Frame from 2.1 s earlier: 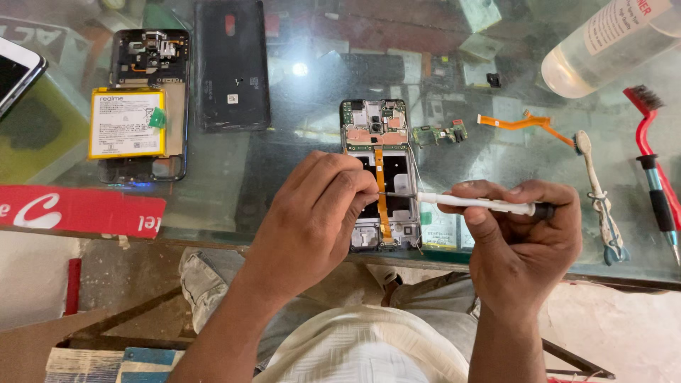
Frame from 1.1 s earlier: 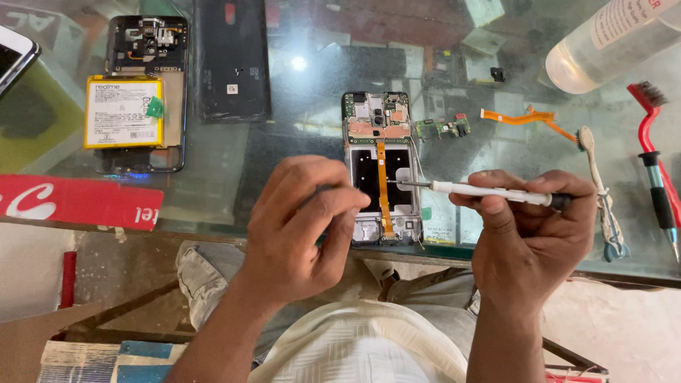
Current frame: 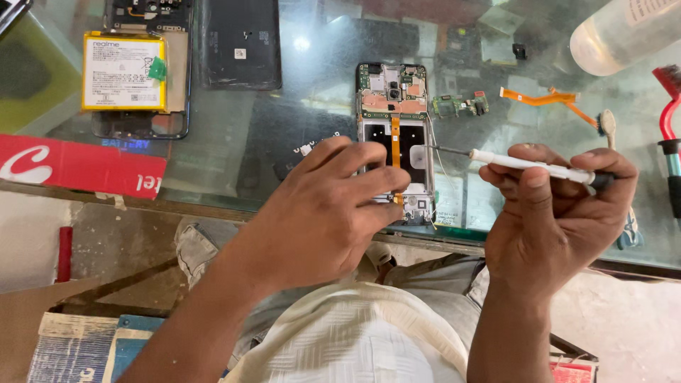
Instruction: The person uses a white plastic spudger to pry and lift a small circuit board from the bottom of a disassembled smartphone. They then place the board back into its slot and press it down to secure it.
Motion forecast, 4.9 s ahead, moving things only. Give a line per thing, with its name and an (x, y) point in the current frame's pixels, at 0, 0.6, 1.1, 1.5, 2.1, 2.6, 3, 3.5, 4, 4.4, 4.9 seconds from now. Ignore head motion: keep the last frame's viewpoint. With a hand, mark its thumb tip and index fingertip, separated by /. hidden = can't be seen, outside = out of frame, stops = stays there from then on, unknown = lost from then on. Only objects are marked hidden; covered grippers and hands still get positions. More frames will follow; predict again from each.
white precision screwdriver with black cap: (529, 166) (532, 167) (533, 169) (541, 184) (547, 207) (530, 202) (509, 190) (503, 189) (494, 183) (485, 181) (484, 178)
left hand: (380, 221)/(393, 214) (380, 222)/(395, 224) (378, 219)/(398, 224) (374, 228)/(394, 221) (391, 222)/(392, 216) (391, 229)/(401, 216) (386, 232)/(394, 216) (384, 232)/(392, 214) (388, 234)/(393, 216) stops
right hand: (537, 171)/(574, 167) (546, 168)/(583, 166) (549, 172)/(582, 167) (558, 188)/(590, 180) (543, 206)/(595, 184) (521, 200)/(583, 168) (503, 187)/(578, 141) (497, 190)/(565, 138) (476, 188)/(544, 142) (472, 181)/(544, 143) (463, 176)/(537, 136)

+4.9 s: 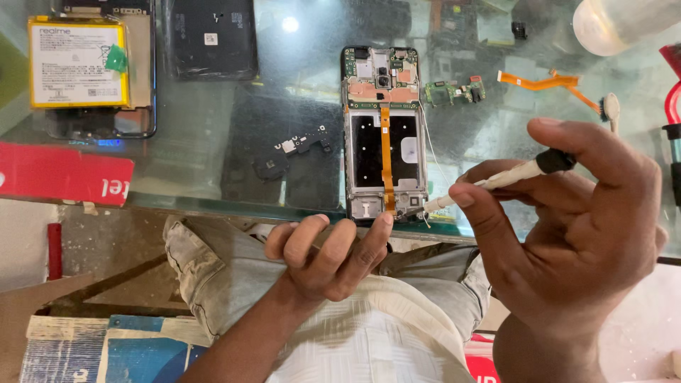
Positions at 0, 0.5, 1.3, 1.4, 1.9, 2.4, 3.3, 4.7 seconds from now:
white precision screwdriver with black cap: (490, 184) (488, 183) (466, 208) (464, 211) (475, 210) (453, 199) (473, 191) (470, 191)
right hand: (465, 180)/(553, 137) (462, 180)/(542, 141) (449, 213)/(520, 174) (461, 210)/(516, 177) (449, 216)/(517, 169) (456, 209)/(490, 143) (438, 211)/(550, 142) (421, 219)/(539, 129)

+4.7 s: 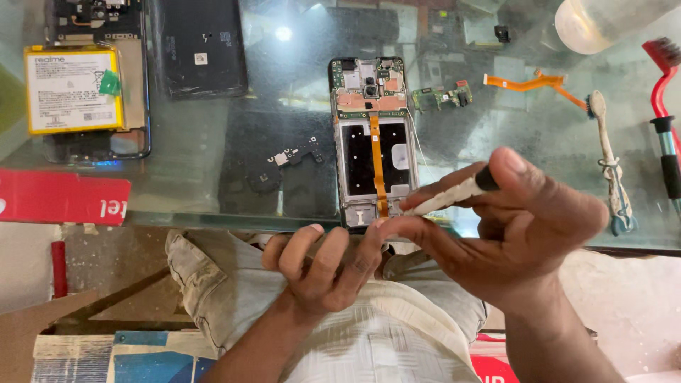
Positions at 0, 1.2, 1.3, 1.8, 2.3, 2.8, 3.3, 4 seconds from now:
white precision screwdriver with black cap: (447, 197) (455, 191) (450, 191) (441, 192) (438, 204) (446, 216) (448, 206) (430, 214)
right hand: (404, 226)/(504, 135) (421, 216)/(518, 114) (423, 218)/(507, 122) (421, 210)/(482, 133) (410, 227)/(477, 154) (424, 221)/(480, 149) (422, 221)/(495, 146) (428, 223)/(456, 168)

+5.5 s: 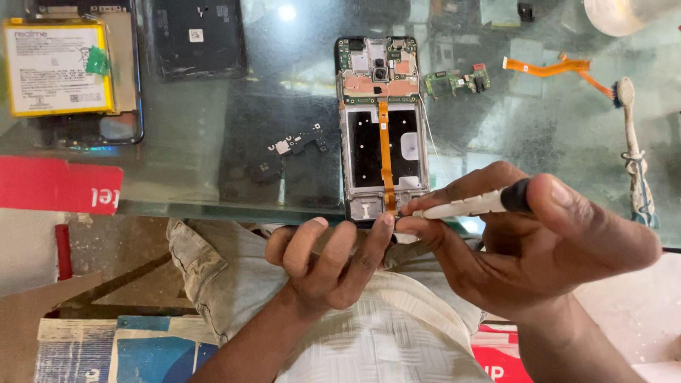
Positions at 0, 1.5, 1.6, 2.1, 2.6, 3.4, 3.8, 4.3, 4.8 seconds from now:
white precision screwdriver with black cap: (466, 206) (489, 210) (487, 212) (500, 220) (508, 231) (509, 267) (506, 238) (469, 214) (620, 212)
left hand: (391, 231)/(390, 218) (393, 235)/(394, 225) (395, 237)/(395, 225) (392, 244)/(394, 240) (385, 246)/(396, 238) (388, 246)/(393, 234) (389, 245)/(395, 236) (388, 238)/(390, 232) (379, 239)/(380, 233)
right hand: (463, 207)/(541, 170) (486, 227)/(466, 203) (513, 236)/(464, 220) (481, 243)/(452, 214) (490, 257)/(459, 245) (428, 243)/(436, 229) (428, 245)/(451, 213) (448, 216)/(516, 201) (571, 214)/(607, 207)

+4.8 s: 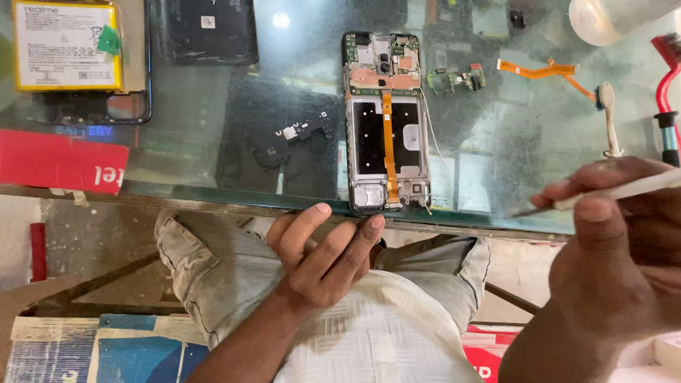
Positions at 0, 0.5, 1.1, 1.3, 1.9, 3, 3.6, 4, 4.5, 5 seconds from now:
white precision screwdriver with black cap: (612, 193) (542, 183) (535, 134) (537, 140) stops
small green circuit board: (455, 80) (455, 80) (455, 80) (455, 80) (455, 80) (455, 80) (465, 83) (548, 89) (525, 128) (569, 183)
left hand: (380, 226)/(383, 219) (366, 228)/(388, 206) (370, 224)/(389, 210) (373, 223)/(390, 212) (368, 239)/(386, 222) (382, 197)/(377, 174) (350, 119)/(341, 90) (349, 121)/(336, 98) (347, 121)/(334, 102) (329, 151)/(315, 131)
right hand: (567, 195)/(599, 188) (545, 201)/(567, 188) (546, 146)/(544, 138) (550, 153)/(552, 149) (561, 172)/(568, 160) (499, 175)/(503, 200) (466, 98)/(458, 67) (525, 100)/(539, 76) (541, 141)/(520, 113) (555, 189)/(544, 173)

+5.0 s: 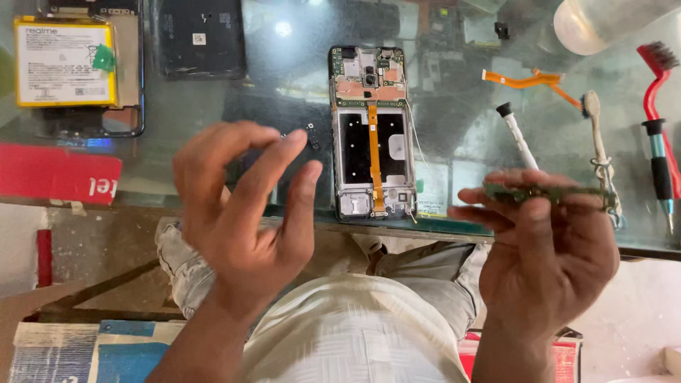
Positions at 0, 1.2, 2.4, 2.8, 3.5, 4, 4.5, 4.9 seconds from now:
small green circuit board: (548, 195) (492, 204) (471, 205) (464, 199) (455, 195) (451, 170) (449, 149) (448, 156)
left hand: (309, 166)/(293, 148) (379, 231)/(376, 197) (384, 229)/(373, 186) (384, 232)/(371, 192) (380, 234)/(368, 197) (377, 234)/(368, 212) (375, 231)/(365, 207) (374, 234)/(364, 206)
right hand: (535, 201)/(525, 185) (495, 186)/(501, 178) (478, 192)/(493, 183) (476, 191)/(498, 190) (465, 195)/(485, 202) (465, 183)/(476, 186) (466, 184)/(471, 169) (505, 180)/(529, 149)

